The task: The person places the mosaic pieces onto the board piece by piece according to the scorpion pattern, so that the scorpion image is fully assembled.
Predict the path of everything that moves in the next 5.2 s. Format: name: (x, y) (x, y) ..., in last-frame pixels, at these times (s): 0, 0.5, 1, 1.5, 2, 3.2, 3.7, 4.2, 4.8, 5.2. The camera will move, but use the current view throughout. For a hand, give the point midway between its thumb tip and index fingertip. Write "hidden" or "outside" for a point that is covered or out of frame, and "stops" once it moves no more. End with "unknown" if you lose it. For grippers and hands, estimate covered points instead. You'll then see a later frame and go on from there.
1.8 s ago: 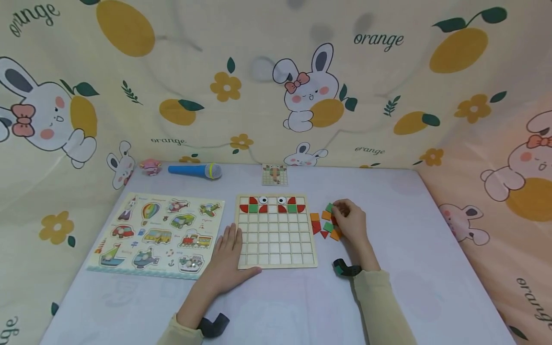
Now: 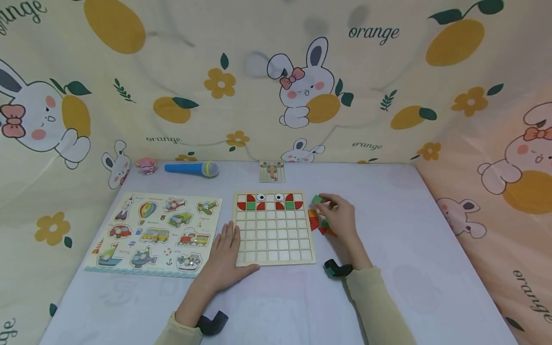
green square tile: (317, 199) (264, 212) stops
red quarter-circle tile: (314, 221) (314, 221) (314, 221) (314, 221) (314, 221) (314, 221) (314, 221) (313, 222) (314, 215) (302, 211)
right hand: (319, 201) (269, 212) (266, 213) (277, 207) (325, 211) (324, 214) (324, 219) (320, 222) (321, 217) (308, 215)

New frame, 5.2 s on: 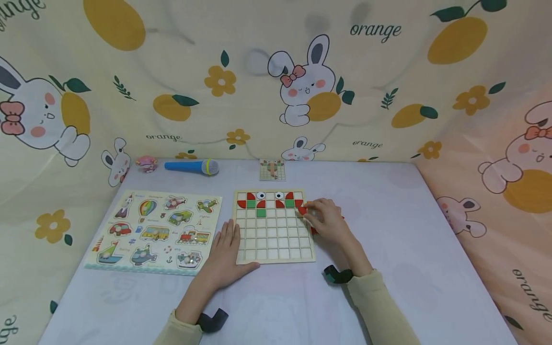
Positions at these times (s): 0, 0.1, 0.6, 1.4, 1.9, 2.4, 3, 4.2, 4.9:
red quarter-circle tile: (302, 210) (291, 213) (261, 223) stops
right hand: (308, 213) (296, 215) (268, 222) (265, 221) (267, 220) (320, 199) (339, 207) (338, 209) (342, 216)

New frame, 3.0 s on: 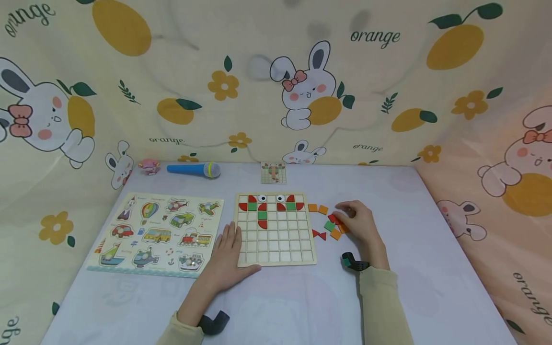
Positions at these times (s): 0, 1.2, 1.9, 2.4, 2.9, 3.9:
green square tile: (330, 226) (330, 226) (330, 226) (333, 223) (314, 216) (283, 213)
right hand: (340, 210) (338, 212) (343, 218) (335, 224) (316, 217) (284, 214)

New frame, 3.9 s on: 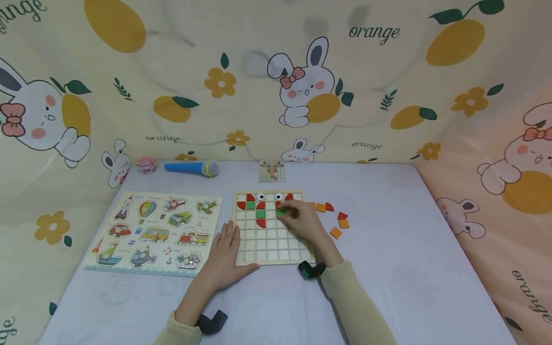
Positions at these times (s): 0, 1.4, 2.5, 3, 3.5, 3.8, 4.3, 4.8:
red quarter-circle tile: (329, 207) (329, 207) (323, 216) (322, 216) (317, 213) (295, 212) (282, 222) (281, 222)
right hand: (282, 213) (336, 207) (332, 215) (326, 217) (319, 214) (298, 215) (284, 224) (284, 223)

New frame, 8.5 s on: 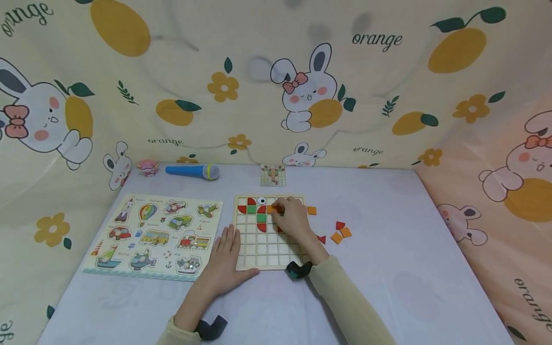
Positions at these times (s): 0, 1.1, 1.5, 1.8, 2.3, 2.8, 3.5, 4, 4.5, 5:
orange square tile: (311, 210) (311, 210) (311, 210) (311, 209) (310, 207) (277, 211) (272, 218) stops
right hand: (277, 209) (322, 211) (321, 213) (319, 210) (317, 208) (285, 213) (279, 218) (278, 217) (314, 207) (348, 231)

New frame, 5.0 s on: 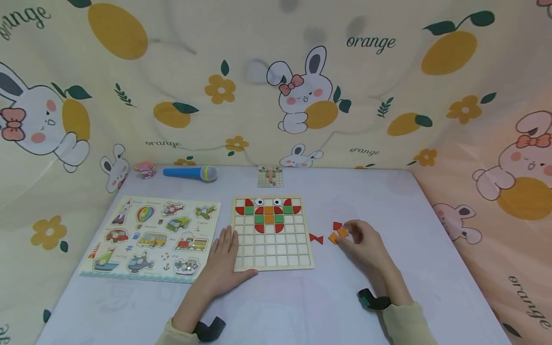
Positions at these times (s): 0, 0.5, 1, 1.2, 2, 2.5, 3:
orange square tile: (343, 232) (343, 233) (343, 230) (342, 228) (271, 225) stops
right hand: (345, 231) (347, 233) (351, 231) (348, 229) (278, 225) (275, 229) (275, 230)

